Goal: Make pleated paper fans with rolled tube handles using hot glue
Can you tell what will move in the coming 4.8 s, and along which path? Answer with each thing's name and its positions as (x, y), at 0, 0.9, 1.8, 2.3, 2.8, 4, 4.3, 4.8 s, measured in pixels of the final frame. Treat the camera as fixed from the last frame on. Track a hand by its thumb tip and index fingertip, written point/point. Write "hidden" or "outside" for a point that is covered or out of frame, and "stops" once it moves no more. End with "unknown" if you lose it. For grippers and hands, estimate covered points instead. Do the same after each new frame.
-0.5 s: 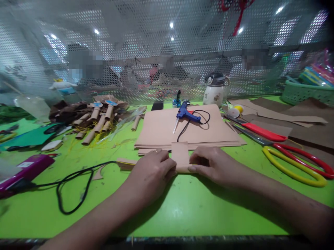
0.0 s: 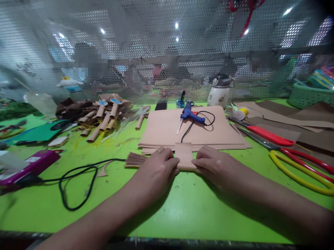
pleated brown paper fan with rolled handle: (176, 165) (180, 164) (182, 167) (179, 168) (181, 171) (181, 172) (183, 174) (179, 171)
left hand: (178, 168)/(179, 167) (178, 167)/(180, 164) (186, 171)/(179, 169) (185, 174)/(176, 172) (188, 178)/(175, 175) (185, 178)/(175, 177) (188, 183)/(177, 181) (180, 172)/(172, 176)
right hand: (196, 168)/(196, 174) (198, 168)/(208, 178) (199, 172)/(215, 183) (201, 175)/(195, 170) (200, 177)/(209, 186) (199, 184)/(192, 174) (195, 184)/(197, 185) (197, 180)/(194, 181)

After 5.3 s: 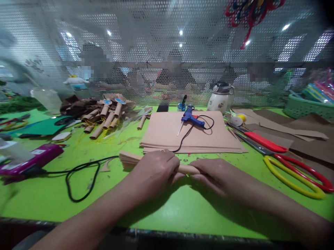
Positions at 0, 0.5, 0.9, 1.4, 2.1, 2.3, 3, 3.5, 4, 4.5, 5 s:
pleated brown paper fan with rolled handle: (179, 169) (178, 171) (177, 150) (187, 130) (184, 133) (185, 134) (177, 135) (168, 130) (170, 132) (179, 141) (183, 145)
blue hot glue gun: (190, 117) (190, 117) (190, 117) (190, 117) (190, 117) (190, 117) (190, 117) (186, 115) (214, 104) (227, 139) (223, 141)
left hand: (183, 174)/(172, 172) (184, 177)/(173, 175) (184, 164)/(186, 158) (199, 144)/(203, 146) (196, 137)/(197, 138) (195, 139)/(195, 141) (184, 132)/(183, 137) (175, 127)/(176, 133) (176, 125)/(178, 132) (185, 135)/(185, 143) (190, 139)/(189, 148)
right hand: (193, 177)/(195, 180) (195, 182)/(192, 177) (197, 163)/(192, 167) (206, 146)/(201, 157) (200, 147)/(196, 162) (198, 149)/(194, 165) (194, 154)/(195, 171) (186, 116)/(188, 113) (210, 110)/(208, 118) (232, 144)/(228, 162) (228, 145)/(231, 166)

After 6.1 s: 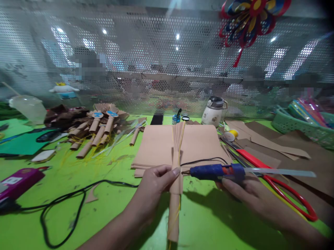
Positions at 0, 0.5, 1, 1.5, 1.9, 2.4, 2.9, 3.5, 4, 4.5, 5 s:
blue hot glue gun: (217, 172) (215, 172) (215, 172) (213, 172) (214, 172) (216, 169) (217, 175) (219, 177) (217, 175) (218, 181) (223, 180)
right hand: (221, 180)/(226, 197) (219, 181)/(221, 194) (218, 181)/(225, 197) (217, 181)/(224, 197) (217, 181)/(221, 195) (219, 177)/(221, 193) (219, 183)/(226, 201) (221, 187)/(229, 203) (220, 184)/(232, 203) (222, 189)/(232, 205) (226, 187)/(235, 204)

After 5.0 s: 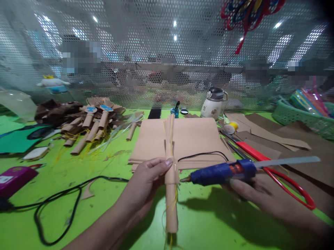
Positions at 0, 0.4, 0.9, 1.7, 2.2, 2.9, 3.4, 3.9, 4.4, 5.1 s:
pleated brown paper fan with rolled handle: (171, 172) (172, 174) (173, 175) (173, 176) (172, 175) (172, 176) (172, 177) (172, 177) (172, 176) (175, 180)
blue hot glue gun: (222, 174) (219, 176) (219, 169) (218, 177) (225, 173) (222, 176) (223, 175) (224, 176) (228, 180) (225, 166)
left hand: (176, 161)/(176, 167) (177, 164)/(178, 168) (178, 164)/(177, 170) (179, 166)/(177, 173) (179, 164)/(177, 172) (177, 166)/(176, 173) (176, 164)/(177, 172) (176, 164)/(178, 172) (177, 164)/(177, 171) (180, 166)/(179, 174)
right hand: (226, 181)/(234, 197) (222, 187)/(230, 200) (222, 179)/(236, 197) (223, 187)/(220, 194) (230, 183)/(232, 195) (230, 187)/(222, 191) (230, 187)/(224, 193) (230, 188)/(222, 192) (233, 192)/(220, 188) (227, 178)/(227, 185)

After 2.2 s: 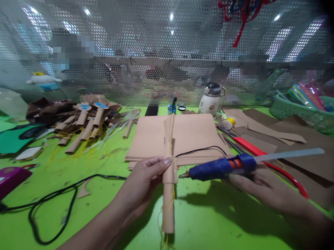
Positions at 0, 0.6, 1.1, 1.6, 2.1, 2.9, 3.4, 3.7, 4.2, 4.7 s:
pleated brown paper fan with rolled handle: (169, 172) (168, 173) (168, 173) (168, 174) (168, 173) (171, 177) (171, 176) (173, 173) (178, 173) (175, 167)
blue hot glue gun: (222, 169) (219, 171) (219, 171) (221, 172) (224, 175) (222, 162) (220, 161) (214, 146) (200, 157) (199, 161)
left hand: (175, 161)/(173, 169) (173, 162)/(172, 170) (172, 161)/(173, 169) (173, 161)/(174, 169) (173, 160)/(173, 167) (176, 163)/(176, 171) (178, 164)/(177, 172) (180, 166)/(180, 169) (185, 178)/(187, 174) (184, 179)/(180, 172)
right hand: (226, 178)/(229, 189) (226, 182)/(218, 187) (226, 182)/(221, 188) (226, 183)/(219, 187) (229, 187)/(216, 183) (224, 173)/(223, 180) (223, 170)/(223, 177) (215, 155)/(213, 156) (208, 163)/(200, 154) (212, 164)/(200, 154)

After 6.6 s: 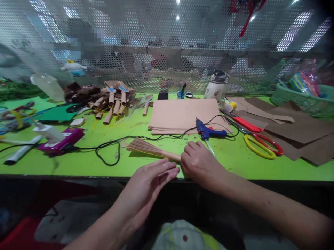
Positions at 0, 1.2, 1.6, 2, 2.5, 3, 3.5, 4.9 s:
left hand: (171, 167)/(175, 165) (178, 161)/(181, 164) stops
right hand: (183, 158)/(185, 163) (182, 164)/(183, 165) (189, 165)/(183, 162) (191, 163)/(184, 163) (191, 163)/(184, 163) (190, 164)/(182, 161) (188, 162)/(184, 162) (185, 161)/(185, 161)

